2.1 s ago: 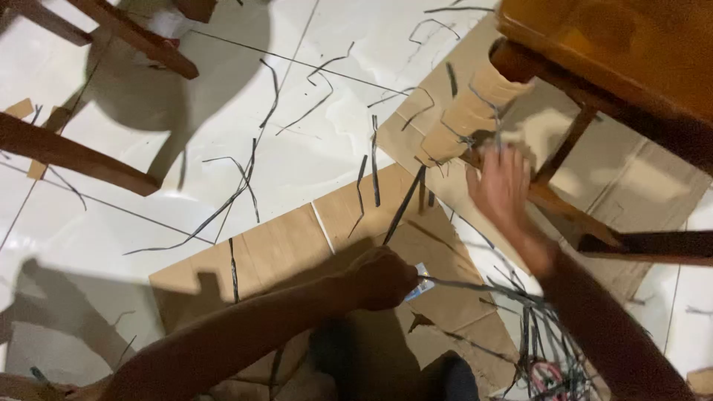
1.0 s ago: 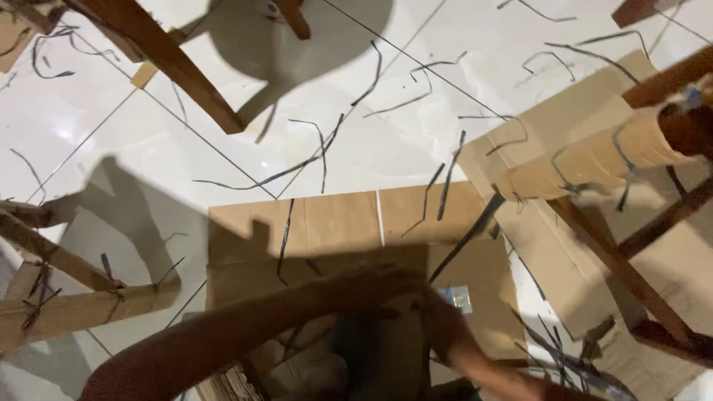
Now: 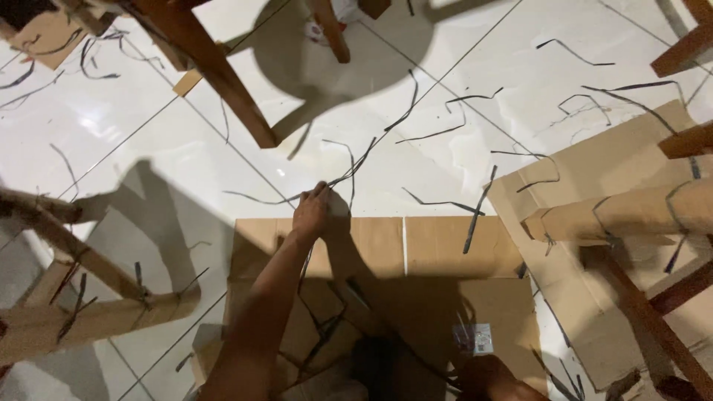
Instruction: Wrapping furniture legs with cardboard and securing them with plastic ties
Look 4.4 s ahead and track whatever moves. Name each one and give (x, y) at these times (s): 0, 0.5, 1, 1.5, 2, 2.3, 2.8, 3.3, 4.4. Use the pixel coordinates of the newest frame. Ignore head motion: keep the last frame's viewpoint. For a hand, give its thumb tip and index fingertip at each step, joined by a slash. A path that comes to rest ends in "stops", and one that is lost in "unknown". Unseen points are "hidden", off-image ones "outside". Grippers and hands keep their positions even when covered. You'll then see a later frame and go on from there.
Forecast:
thin black plastic tie: (314, 190) (391, 209) (402, 226) (348, 249) (397, 268) (412, 294) (392, 290) (352, 243) (490, 216)
tangled bundle of black plastic straps: (446, 379) (474, 393) stops
left hand: (324, 209)/(329, 190) (391, 235)/(391, 225) (397, 254)/(393, 245) (339, 222)/(339, 225) (377, 267)/(381, 268) (392, 307)/(393, 302) (308, 275)/(297, 276) (346, 228)/(347, 227) (396, 263)/(394, 268)
right hand: outside/(429, 399) (428, 273)/(423, 267) (409, 243)/(403, 240) (435, 332)/(433, 332) (431, 297)/(419, 292) (435, 250)/(430, 259) (427, 232)/(426, 233) (423, 217)/(407, 217) (490, 216)/(483, 220)

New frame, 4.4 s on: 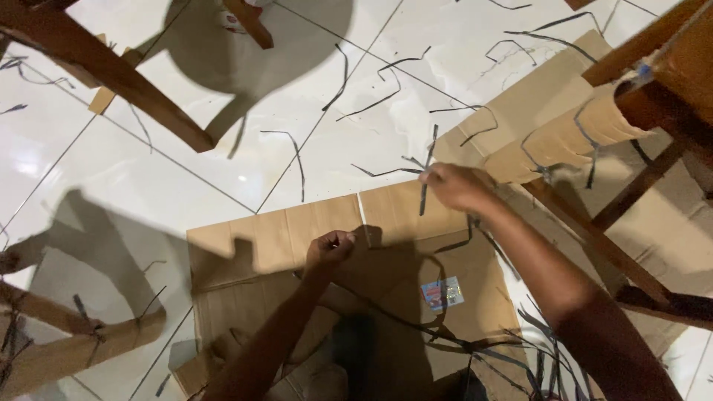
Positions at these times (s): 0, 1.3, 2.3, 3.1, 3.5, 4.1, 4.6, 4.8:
thin black plastic tie: (429, 173) (460, 251) hidden outside outside outside outside outside
left hand: (353, 238)/(352, 244) (419, 259)/(415, 256) outside outside outside outside outside outside
right hand: (427, 172)/(424, 178) (453, 320)/(454, 306) outside outside outside outside outside outside

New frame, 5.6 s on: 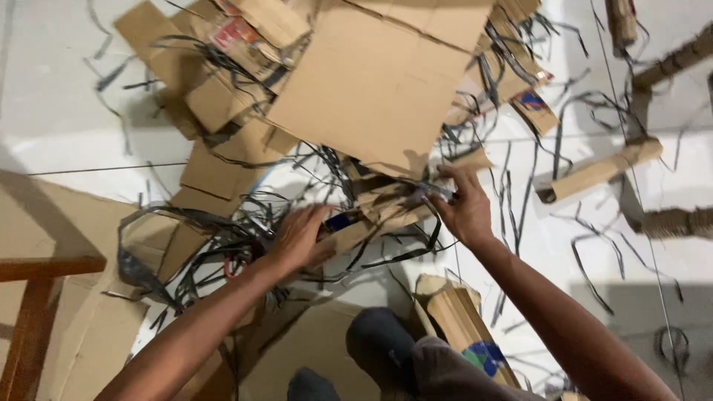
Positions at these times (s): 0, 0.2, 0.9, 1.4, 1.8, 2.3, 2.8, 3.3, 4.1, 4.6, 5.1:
thin black plastic tie: (414, 185) (449, 207) (440, 159) (455, 166) (522, 181) (540, 199) (538, 170) (502, 169) (457, 168) (432, 146) (421, 140)
small plain cardboard panel: (418, 16) (418, 16) (418, 16) outside (577, 28) (574, 44) (588, 60) (581, 74) (440, 104) (414, 112) (412, 119)
large plain creased cardboard sheet: (368, 89) (368, 89) (368, 89) (429, 117) (522, 135) (514, 129) (512, 123) (448, 107) (304, 139) (281, 136) (273, 132)
folded cardboard strips with blue-green print: (373, 214) (396, 209) (353, 244) stops
cardboard sheet with blue and orange logo: hidden hidden hidden (357, 9) (514, 2) (513, 11) (530, 10) (489, 16) (431, 25) (406, 27) (396, 27)
left hand: (340, 242)/(337, 210) (375, 217)/(379, 193) (408, 177)/(411, 161) (388, 186)/(391, 184) (343, 164)/(337, 153) (349, 163)/(339, 154) (417, 183)/(406, 166) (389, 163)/(397, 155) (250, 171)/(232, 161) (219, 172)/(199, 153) (335, 176)/(336, 149)
right hand: (429, 195)/(439, 172) (454, 218)/(460, 208) (454, 172)/(448, 187) (490, 160)/(489, 162) (555, 193)/(554, 200) (562, 208)/(555, 213) (564, 201)/(553, 198) (453, 194)/(456, 189) (488, 169)/(506, 168) (458, 158)/(468, 155) (455, 148)/(464, 151)

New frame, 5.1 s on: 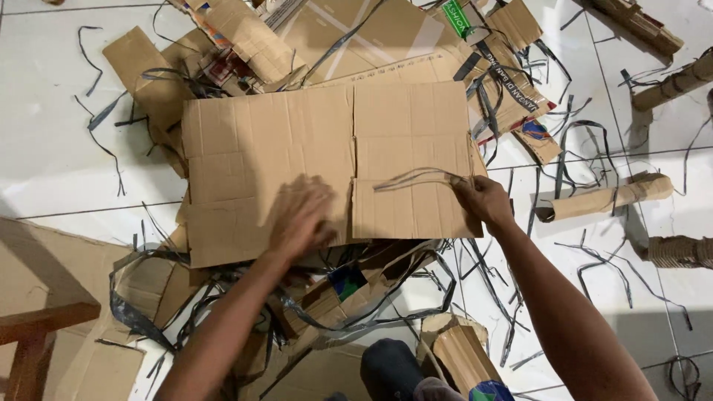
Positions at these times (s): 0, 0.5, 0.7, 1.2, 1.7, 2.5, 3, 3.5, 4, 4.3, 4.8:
thin black plastic tie: (421, 174) (429, 169) (428, 164) (439, 148) (430, 156) (481, 109) (312, 215) (99, 293) (66, 206) (19, 233) outside
small plain cardboard panel: (412, 159) (421, 155) (420, 150) (429, 140) (427, 155) (464, 133) (248, 162) (19, 311) outside outside outside
left hand: (334, 218)/(335, 189) (344, 227)/(356, 181) (345, 220)/(356, 179) (352, 232)/(352, 191) (374, 224)/(363, 172) (362, 212)/(353, 184) (160, 242)/(166, 229) outside outside outside outside
right hand: (457, 184)/(465, 185) (454, 177)/(459, 185) (462, 175)/(466, 182) (476, 152)/(477, 152) (467, 162)/(471, 179) (521, 124)/(525, 133) (346, 204)/(338, 198) (110, 277)/(105, 270) (68, 206)/(74, 185) (17, 229)/(15, 176) outside

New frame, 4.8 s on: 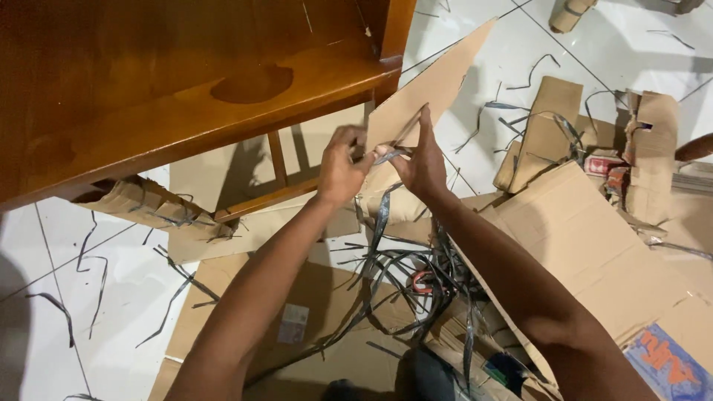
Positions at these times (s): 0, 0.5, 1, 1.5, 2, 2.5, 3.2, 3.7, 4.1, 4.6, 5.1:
thin black plastic tie: (390, 154) (382, 149) (372, 147) (361, 158) (372, 157) (367, 162) (408, 158) (504, 166) (503, 218) (551, 246) (551, 246)
tangled bundle of black plastic straps: (410, 278) (410, 278) (410, 278) (410, 278) (410, 278) (410, 278) (410, 278) (410, 278) (410, 278) (410, 278) (435, 280)
small plain cardboard panel: (414, 117) (396, 119) (381, 134) (380, 133) (383, 133) (387, 133) (379, 140) (417, 170) (405, 182) (400, 185) (412, 177)
left hand: (374, 156)/(360, 139) (371, 149)/(362, 111) (367, 147)/(358, 110) (370, 140)/(366, 117) (369, 168)/(362, 146) (345, 186)/(346, 168) (369, 172)/(369, 167) (361, 187)/(363, 183) (351, 190)/(351, 187) (365, 206)/(356, 193) (374, 201)/(368, 189)
right hand: (375, 150)/(427, 105) (369, 146)/(414, 95) (343, 146)/(367, 124) (356, 144)/(380, 117) (362, 147)/(375, 128) (364, 142)/(377, 124) (402, 125)/(394, 114) (546, 166)/(546, 172) (508, 243)/(521, 211) (423, 292)/(408, 285) (470, 272)/(459, 267)

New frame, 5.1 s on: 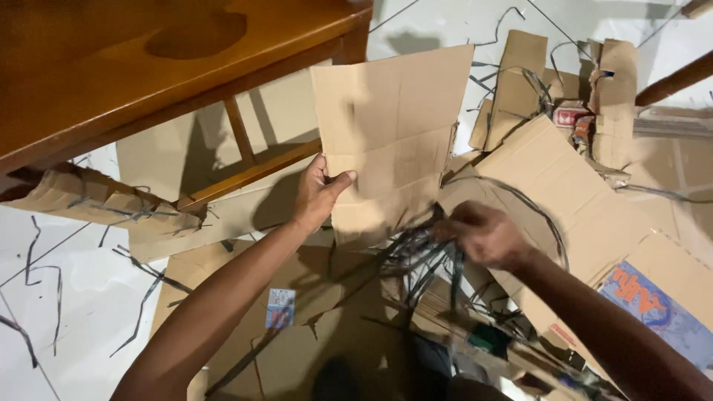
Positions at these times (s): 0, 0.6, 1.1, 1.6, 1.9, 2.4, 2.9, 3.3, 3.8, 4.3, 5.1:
tangled bundle of black plastic straps: (421, 247) (439, 243) (448, 254) (456, 240) (534, 208) (536, 201) (524, 191) (527, 203) (526, 196) (509, 202) (522, 210)
red-handled scissors: hidden (461, 251) (449, 264) (473, 267) (574, 238) (591, 244) (534, 215) (503, 207) (504, 211) (502, 218) (498, 193)
small plain cardboard panel: (390, 143) (398, 146) (398, 146) (405, 146) (445, 119) (418, 114) (413, 124) (426, 143) (414, 177) (403, 190) (409, 179)
left hand: (353, 172)/(344, 160) (358, 173)/(351, 160) (360, 175)/(355, 164) (379, 179)/(372, 177) (397, 164)/(396, 167) (390, 144)/(388, 136) (389, 145)/(385, 145) (389, 163)/(385, 164) (393, 160)/(388, 164) (386, 167)/(380, 169) (472, 223)/(470, 188)
right hand: (456, 235)/(444, 231) (520, 270)/(504, 258) (482, 280)/(487, 269) (507, 269)/(508, 255) (607, 251)/(606, 242) (590, 236)/(607, 228) (522, 211)/(529, 215) (496, 223)/(506, 216) (506, 215)/(507, 214) (504, 214)/(519, 227) (495, 191)/(499, 194)

